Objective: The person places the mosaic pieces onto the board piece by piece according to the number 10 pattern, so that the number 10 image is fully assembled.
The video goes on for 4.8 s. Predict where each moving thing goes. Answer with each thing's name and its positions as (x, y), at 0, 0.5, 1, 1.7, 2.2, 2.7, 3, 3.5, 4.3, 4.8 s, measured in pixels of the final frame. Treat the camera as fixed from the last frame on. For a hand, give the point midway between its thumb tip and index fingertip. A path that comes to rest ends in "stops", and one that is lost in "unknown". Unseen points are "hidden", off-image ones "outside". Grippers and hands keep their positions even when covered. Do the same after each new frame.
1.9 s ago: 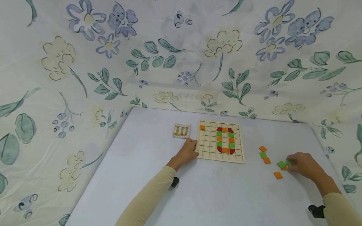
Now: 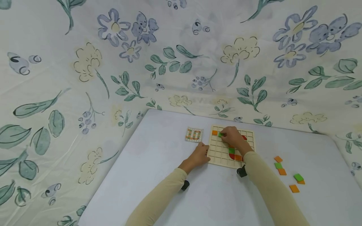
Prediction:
orange square tile: (278, 159) (278, 159) (278, 159) (278, 159) (278, 159) (278, 157) (277, 154) (251, 138) (222, 138) (220, 137)
right hand: (211, 134) (211, 134) (211, 133) (255, 140) (266, 154) (265, 155) (262, 152) (237, 138) (210, 136) (209, 137)

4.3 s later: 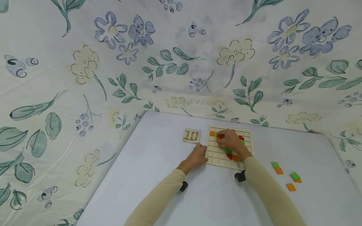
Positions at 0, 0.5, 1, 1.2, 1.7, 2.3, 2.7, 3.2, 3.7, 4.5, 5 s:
green square tile: (275, 164) (275, 164) (275, 164) (275, 164) (275, 164) (275, 164) (274, 164) (276, 164) (275, 163) (224, 142) (218, 142)
right hand: (207, 137) (206, 137) (206, 139) (207, 140) (230, 137) (260, 156) (263, 163) (265, 164) (262, 163) (213, 143) (207, 143)

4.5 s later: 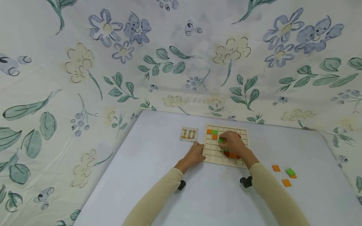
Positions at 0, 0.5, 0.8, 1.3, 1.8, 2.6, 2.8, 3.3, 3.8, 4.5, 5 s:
green square tile: (221, 141) (215, 140) stops
orange square tile: (276, 168) (276, 168) (276, 168) (276, 168) (276, 168) (276, 168) (276, 166) (275, 166) (275, 166) (236, 146) (217, 143)
right hand: (210, 141) (204, 141) (204, 141) (204, 143) (221, 140) (261, 163) (263, 167) (263, 166) (262, 166) (224, 146) (205, 144)

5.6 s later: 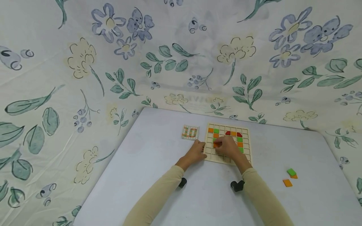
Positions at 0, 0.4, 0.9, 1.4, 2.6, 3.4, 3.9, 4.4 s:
orange square tile: (294, 176) (294, 176) (294, 176) (294, 176) (295, 177) (295, 174) (296, 169) (255, 144)
right hand: (204, 145) (204, 144) (205, 148) (229, 144) (284, 175) (282, 172) (284, 167) (245, 143)

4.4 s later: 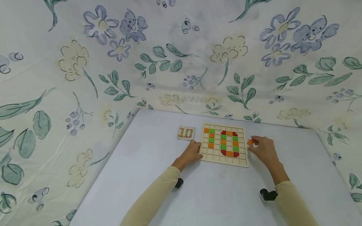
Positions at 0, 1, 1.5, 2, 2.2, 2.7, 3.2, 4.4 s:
orange square tile: (250, 143) (205, 150) stops
right hand: (240, 142) (194, 148) (193, 149) (194, 151) (199, 148) (240, 148) (263, 159) (260, 159)

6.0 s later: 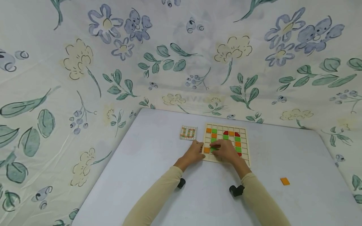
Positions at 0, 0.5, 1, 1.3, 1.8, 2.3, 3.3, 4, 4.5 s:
right hand: (201, 148) (201, 149) (204, 146) (201, 143) (202, 144) (226, 143) (273, 176) stops

